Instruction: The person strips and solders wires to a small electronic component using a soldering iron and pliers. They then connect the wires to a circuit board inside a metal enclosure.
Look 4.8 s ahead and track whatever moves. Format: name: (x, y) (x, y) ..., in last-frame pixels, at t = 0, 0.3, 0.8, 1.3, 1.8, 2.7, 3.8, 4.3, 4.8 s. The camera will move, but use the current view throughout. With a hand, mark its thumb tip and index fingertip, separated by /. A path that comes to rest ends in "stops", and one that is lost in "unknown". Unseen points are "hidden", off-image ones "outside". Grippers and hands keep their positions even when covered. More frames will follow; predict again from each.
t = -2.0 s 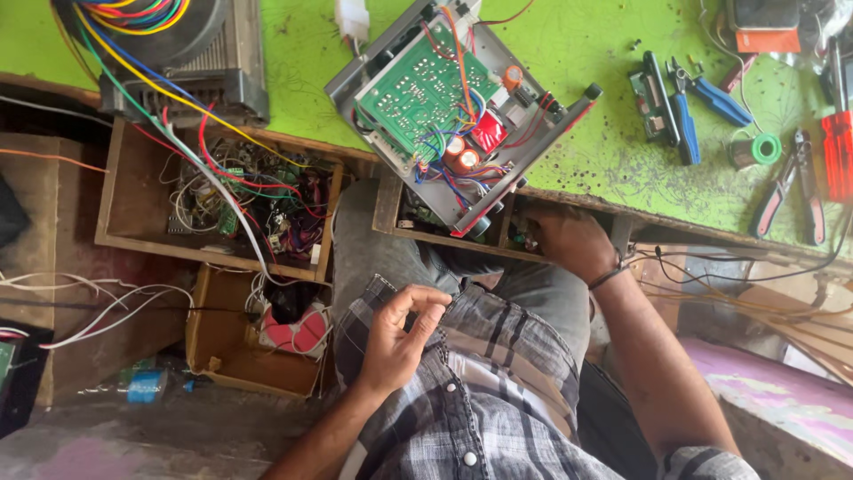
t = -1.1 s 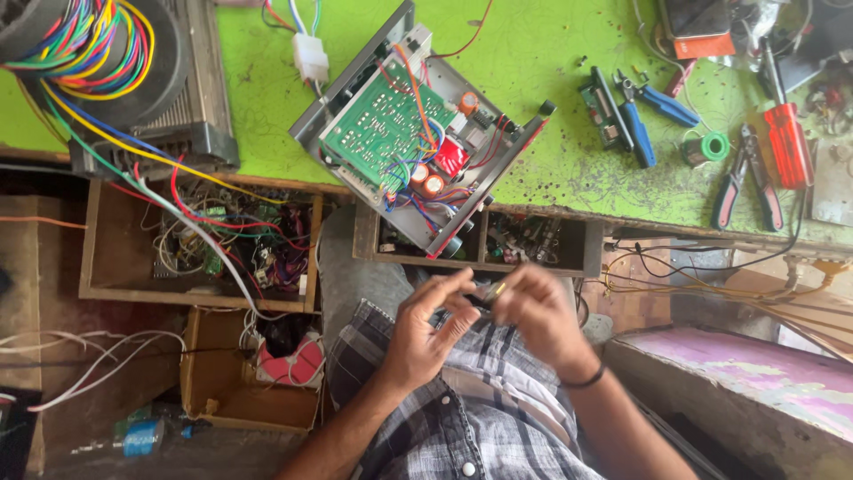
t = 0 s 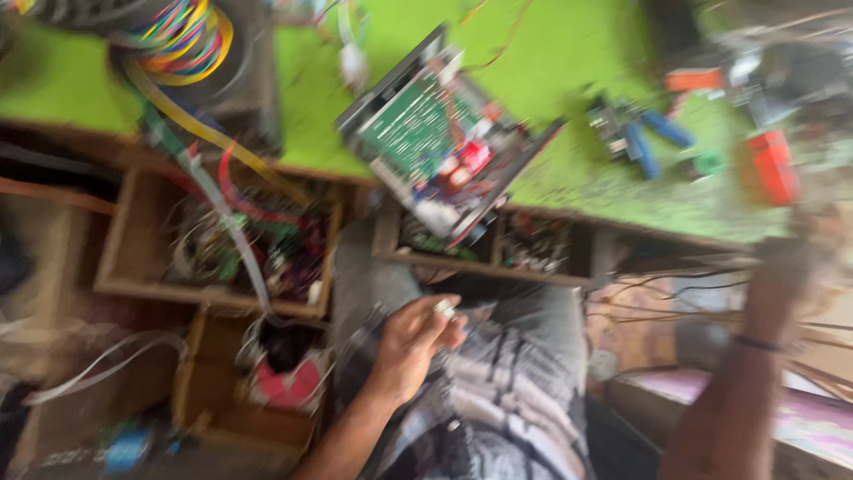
small metal potentiometer: (444, 309) (451, 331) (433, 324) (472, 291) (463, 283) (463, 317) (463, 319) stops
blue-handled wire cutter: (645, 133) (645, 133) (645, 133) (645, 133) (711, 211) (501, 332) (502, 334) (502, 338) (502, 344)
pink and black handled pliers: (652, 267) (587, 324) (755, 168) hidden hidden hidden hidden hidden hidden
left hand: (445, 312)/(457, 300) (447, 345)/(458, 319) (428, 327)/(440, 316) (470, 294)/(481, 284) (461, 288)/(473, 272) (464, 327)/(471, 304) (464, 328)/(471, 307) (465, 326)/(472, 308) (458, 320)/(475, 313)
right hand: (783, 225)/(782, 212) (558, 349)/(558, 314) (726, 179)/(774, 163) (631, 160)/(663, 108) (686, 250)/(689, 212) (489, 354)/(503, 292) (487, 356)/(496, 302) (490, 359)/(495, 309) (501, 380)/(481, 336)

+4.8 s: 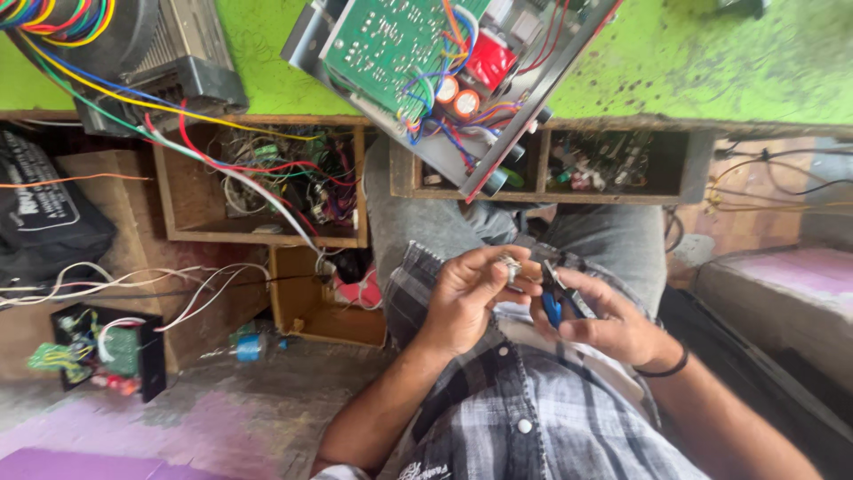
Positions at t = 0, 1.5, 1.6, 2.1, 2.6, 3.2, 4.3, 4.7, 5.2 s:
small metal potentiometer: (510, 268) (537, 259) (535, 254) (552, 261) (547, 267) (539, 286) stops
blue-handled wire cutter: (553, 296) (763, 72) stops
left hand: (502, 266)/(523, 252) (535, 274)/(535, 251) (534, 267)/(532, 247) (537, 273)/(543, 261) (547, 288)/(548, 254) (540, 305)/(534, 277) (538, 307)/(530, 284) stops
right hand: (555, 328)/(532, 276) (800, 78)/outside (726, 156)/(793, 123) (548, 274)/(562, 247) (541, 276)/(560, 256) (556, 294)/(555, 284) (552, 297)/(550, 290) stops

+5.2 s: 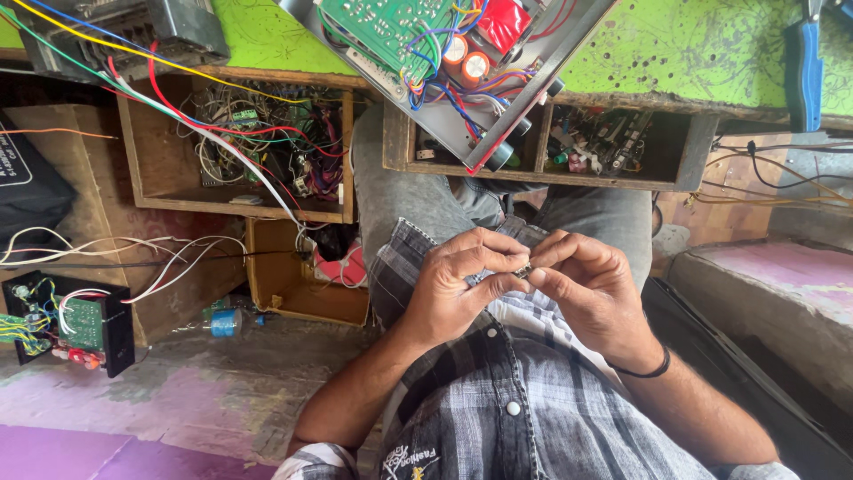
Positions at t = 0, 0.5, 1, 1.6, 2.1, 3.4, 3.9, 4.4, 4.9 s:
left hand: (525, 286)/(518, 265) (527, 286)/(520, 266) (525, 284)/(517, 265) (517, 282)/(526, 269) (513, 282)/(525, 269) (519, 280)/(509, 270) (515, 283)/(505, 278) stops

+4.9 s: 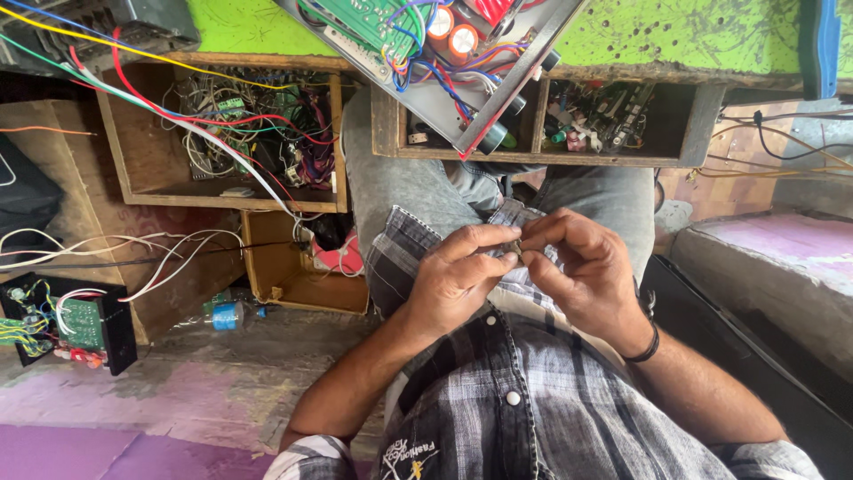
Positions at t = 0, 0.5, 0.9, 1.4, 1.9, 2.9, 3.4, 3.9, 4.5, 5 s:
left hand: (513, 266)/(510, 262) (515, 261)/(505, 255) (513, 263)/(506, 260) (506, 263)/(502, 259) (506, 263)/(498, 259) (502, 259)/(486, 252) (515, 267)/(515, 253) (506, 259)/(508, 244) (496, 259)/(504, 248) (496, 255)/(501, 253)
right hand: (529, 259)/(528, 254) (523, 262)/(524, 249) (522, 265)/(523, 253) (517, 265)/(522, 256) (522, 261)/(522, 255) (517, 263)/(526, 229) (535, 256)/(535, 238) (520, 262)/(531, 237) (511, 263)/(519, 235) (508, 269)/(516, 244)

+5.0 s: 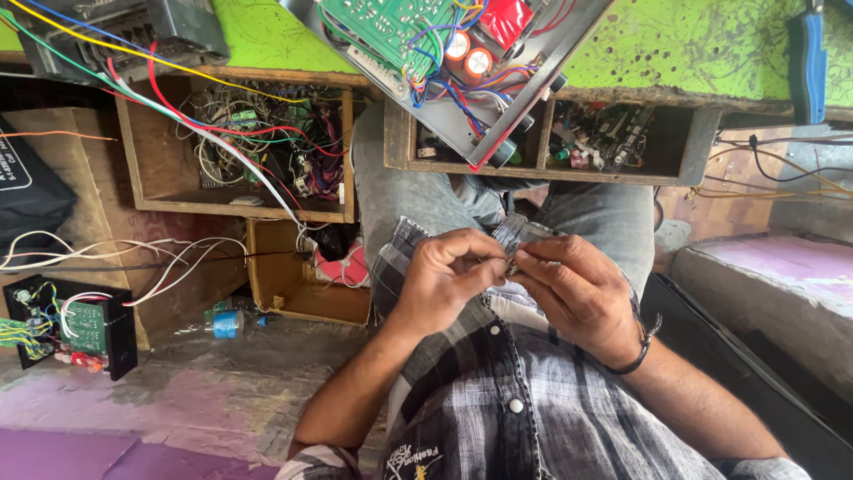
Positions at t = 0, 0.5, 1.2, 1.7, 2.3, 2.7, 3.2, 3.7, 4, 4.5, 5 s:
left hand: (501, 267)/(506, 265) (502, 266)/(511, 264) (502, 263)/(506, 260) (503, 266)/(505, 264) (499, 264)/(503, 265) (497, 258)/(502, 257) (496, 258)/(501, 257) (497, 255)/(500, 254) (498, 258)/(502, 248) stops
right hand: (513, 281)/(522, 256) (518, 279)/(525, 248) (519, 279)/(520, 248) (520, 279)/(518, 249) (516, 278)/(513, 249) (512, 274)/(510, 246) (510, 273)/(510, 246) (511, 267)/(510, 244) (513, 264)/(515, 238) stops

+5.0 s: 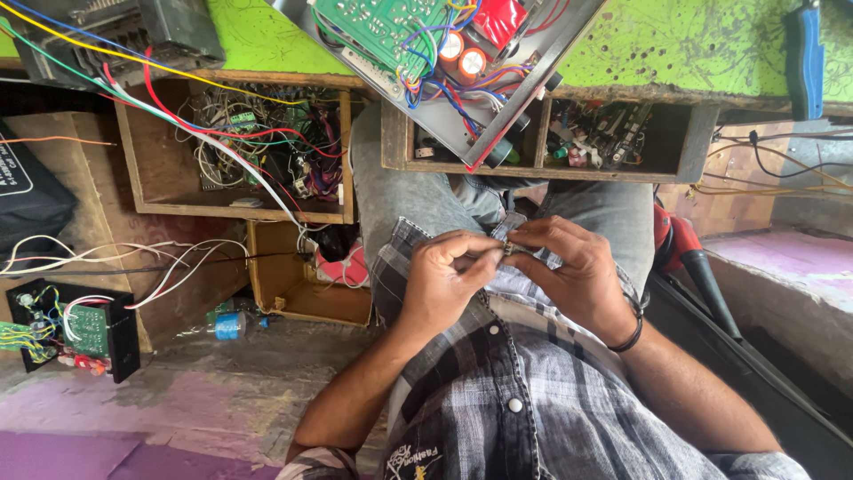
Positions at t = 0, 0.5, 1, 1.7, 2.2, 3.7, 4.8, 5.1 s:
small metal potentiometer: (508, 248) (513, 212) (541, 175) (489, 191) (559, 250) outside stops
left hand: (497, 257)/(502, 243) (509, 236)/(505, 220) (536, 201)/(531, 180) (464, 211)/(466, 196) (549, 266)/(563, 237) (563, 158)/(532, 137) (478, 153)/(477, 174) (485, 152)/(483, 172)
right hand: (510, 262)/(515, 236) (520, 218)/(513, 204) (508, 173)/(520, 171) (476, 225)/(483, 219) (572, 247)/(569, 247) (681, 136)/(673, 126) (589, 137)/(597, 103) (578, 144)/(571, 119)

